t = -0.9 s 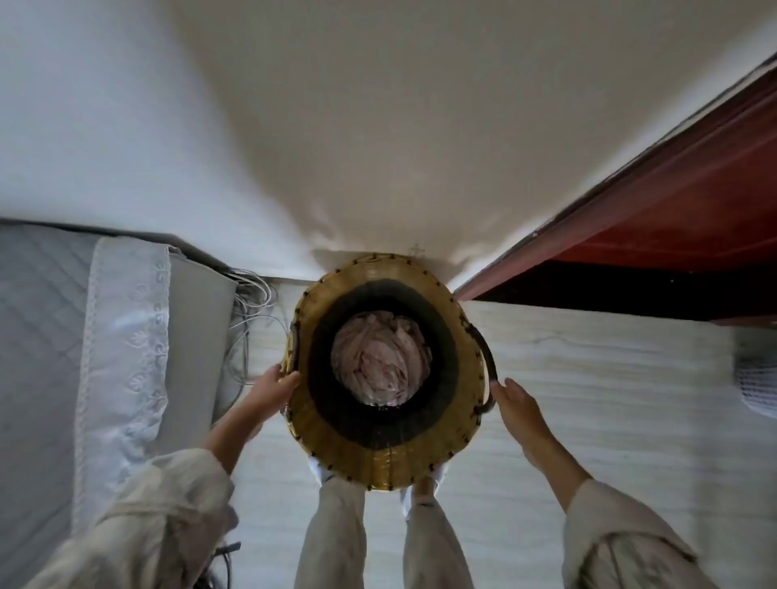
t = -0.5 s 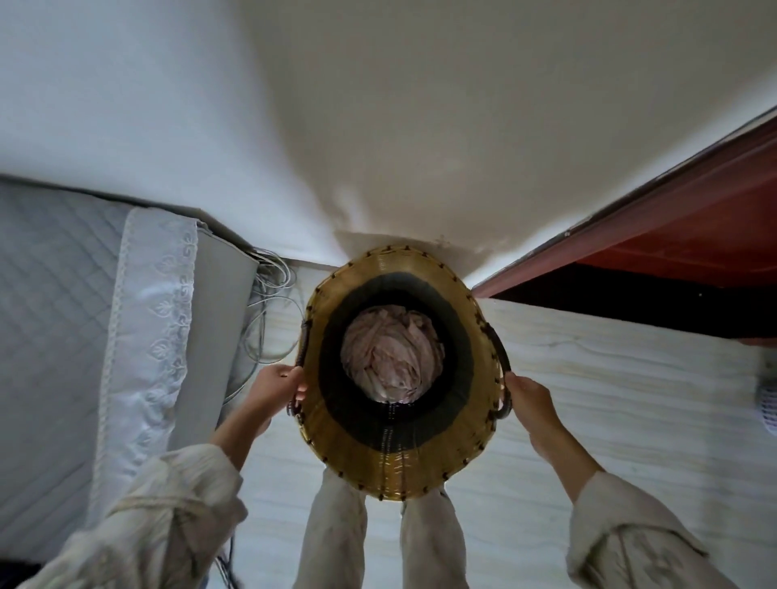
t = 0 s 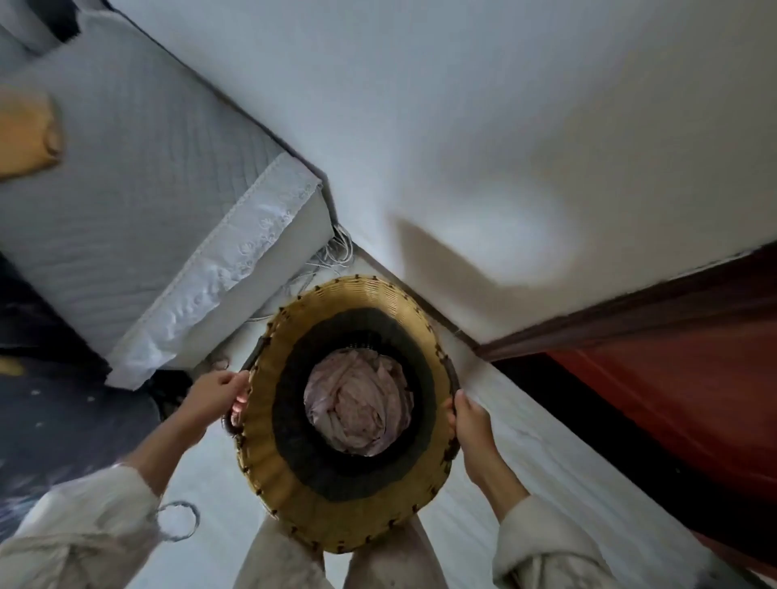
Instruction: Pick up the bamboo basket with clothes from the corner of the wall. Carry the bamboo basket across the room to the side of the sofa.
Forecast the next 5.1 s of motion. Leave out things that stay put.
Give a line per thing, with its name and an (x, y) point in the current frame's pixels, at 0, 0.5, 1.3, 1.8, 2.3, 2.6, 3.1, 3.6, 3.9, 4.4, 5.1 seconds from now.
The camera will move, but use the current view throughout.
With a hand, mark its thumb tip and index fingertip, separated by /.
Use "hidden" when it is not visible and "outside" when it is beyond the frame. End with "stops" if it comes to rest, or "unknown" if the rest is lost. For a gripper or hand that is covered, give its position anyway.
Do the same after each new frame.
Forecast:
woven bamboo basket with pink clothes: (347, 410) outside outside outside hidden hidden hidden hidden hidden hidden hidden
left hand: (248, 373)/(254, 395) outside outside outside unknown
right hand: (457, 393)/(444, 412) (296, 439)/(300, 477) outside outside unknown

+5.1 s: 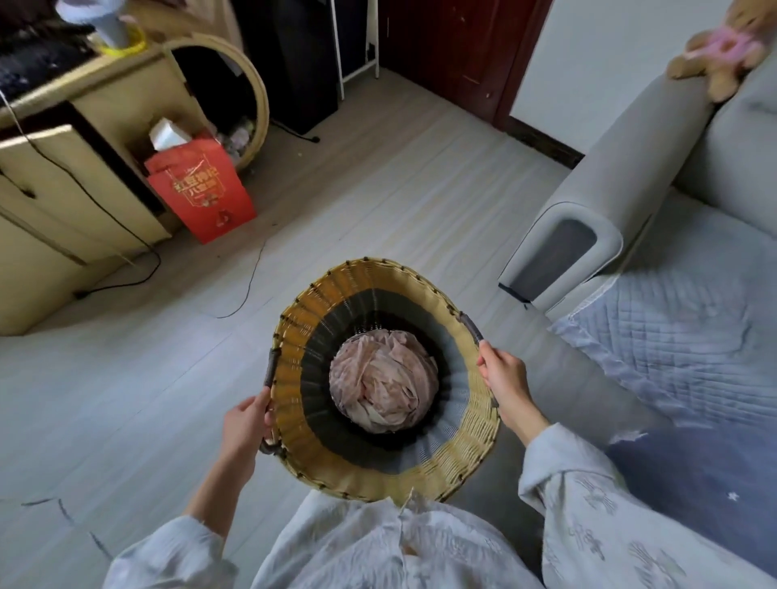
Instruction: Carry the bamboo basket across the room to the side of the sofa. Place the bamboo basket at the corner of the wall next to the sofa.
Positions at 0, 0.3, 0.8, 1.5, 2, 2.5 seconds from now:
woven bamboo basket with pink clothes: (384, 381) (400, 262) (424, 175) (507, 66) (535, 23) (557, 8)
left hand: (270, 386)/(279, 406) (303, 258)/(311, 273) (348, 170)/(351, 179) (444, 53)/(446, 68) (481, 10)/(481, 28) outside/(514, 2)
right hand: (482, 343)/(479, 365) (488, 240)/(480, 254) (505, 170)/(498, 177) (569, 70)/(567, 73) (594, 25)/(587, 26) (614, 16)/(605, 16)

